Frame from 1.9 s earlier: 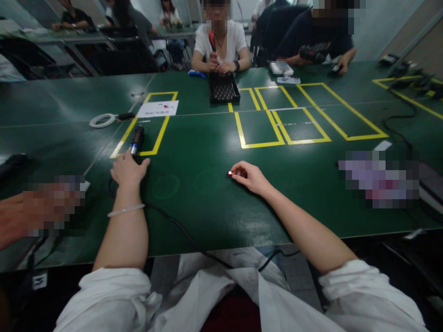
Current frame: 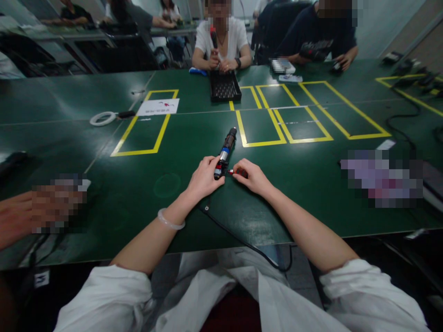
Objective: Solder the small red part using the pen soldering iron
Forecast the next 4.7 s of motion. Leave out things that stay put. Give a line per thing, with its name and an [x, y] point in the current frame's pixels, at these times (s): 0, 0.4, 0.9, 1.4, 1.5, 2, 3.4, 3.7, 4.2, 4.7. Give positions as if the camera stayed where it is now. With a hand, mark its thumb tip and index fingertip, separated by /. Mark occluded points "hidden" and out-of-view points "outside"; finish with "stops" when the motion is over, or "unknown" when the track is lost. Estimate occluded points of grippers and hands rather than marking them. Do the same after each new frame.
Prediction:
black and blue corded pen tool: [225, 154] [233, 158] [234, 158] [225, 153] [214, 150] [146, 142] [139, 145] stops
left hand: [222, 177]/[222, 158] [228, 182]/[231, 162] [232, 178]/[230, 159] [222, 171]/[218, 153] [212, 168]/[207, 150] [154, 155]/[141, 149] [234, 172]/[231, 170] [233, 171]/[230, 172] [231, 172]/[231, 167] [230, 173]/[231, 167]

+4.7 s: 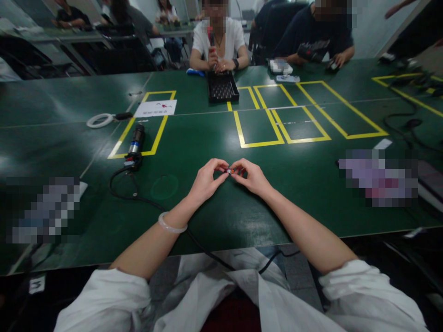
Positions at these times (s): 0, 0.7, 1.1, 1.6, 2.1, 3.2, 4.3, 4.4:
black and blue corded pen tool: [136, 148] [136, 148] [136, 148] [135, 147] [152, 146] [231, 157] [207, 148] [193, 145]
left hand: [228, 174]/[229, 168] [230, 172]/[229, 172] [224, 170]/[225, 163] [146, 164]/[131, 159] [166, 161]/[154, 157] [227, 180]/[228, 161] [206, 166]/[203, 150] [193, 162]/[189, 148]

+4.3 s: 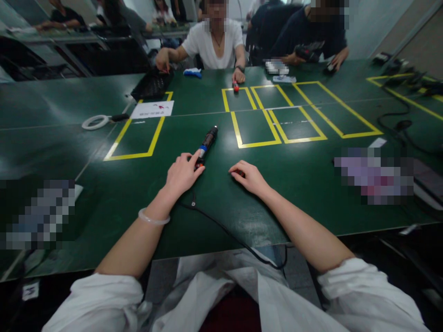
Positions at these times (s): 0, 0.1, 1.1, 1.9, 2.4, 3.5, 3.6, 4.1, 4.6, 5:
black and blue corded pen tool: [204, 149] [190, 146] [128, 148] [128, 150] [128, 150] [129, 149] [128, 150] [149, 148] [217, 153] [228, 156]
left hand: [203, 167]/[200, 151] [191, 164]/[186, 149] [131, 161]/[124, 160] [227, 174]/[225, 171] [227, 177]/[225, 173] [145, 166]/[126, 159] [143, 167]/[126, 161] [162, 165]/[149, 152] [217, 177]/[216, 157] [224, 181]/[225, 161]

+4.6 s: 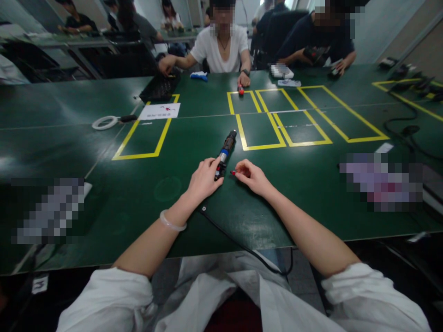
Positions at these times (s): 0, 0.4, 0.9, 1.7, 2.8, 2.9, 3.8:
black and blue corded pen tool: [224, 155] [235, 158] [236, 158] [233, 155] [142, 145] stops
small red part: [233, 172] [231, 176] hidden hidden hidden hidden [214, 170]
left hand: [222, 179]/[222, 159] [229, 182]/[230, 162] [230, 182]/[231, 162] [228, 177]/[228, 159] [148, 160]/[137, 150] [148, 160]/[136, 149] [216, 166]/[215, 162]

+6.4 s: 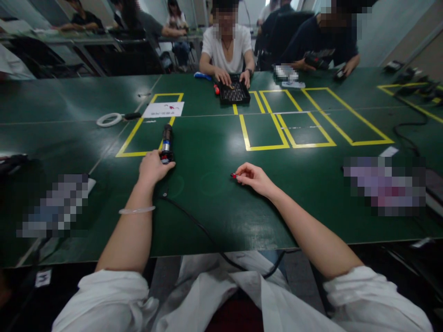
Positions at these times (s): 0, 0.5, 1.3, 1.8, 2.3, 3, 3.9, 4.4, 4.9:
black and blue corded pen tool: [167, 146] [224, 152] [239, 159] [240, 158] [192, 143] [136, 145] stops
left hand: [175, 162]/[163, 153] [220, 176]/[218, 159] [234, 183]/[234, 164] [234, 178]/[233, 161] [191, 160]/[186, 147] [145, 162]/[132, 158] [238, 177]/[235, 175] stops

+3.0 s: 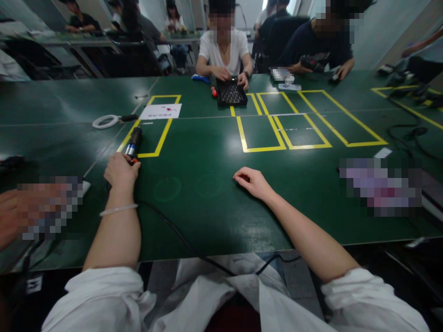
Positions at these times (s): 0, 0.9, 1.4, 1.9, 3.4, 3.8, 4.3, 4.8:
black and blue corded pen tool: [132, 148] [134, 149] [134, 149] [134, 149] hidden [178, 147] [231, 160] [235, 161]
left hand: [141, 164]/[128, 160] [234, 179]/[232, 177] stops

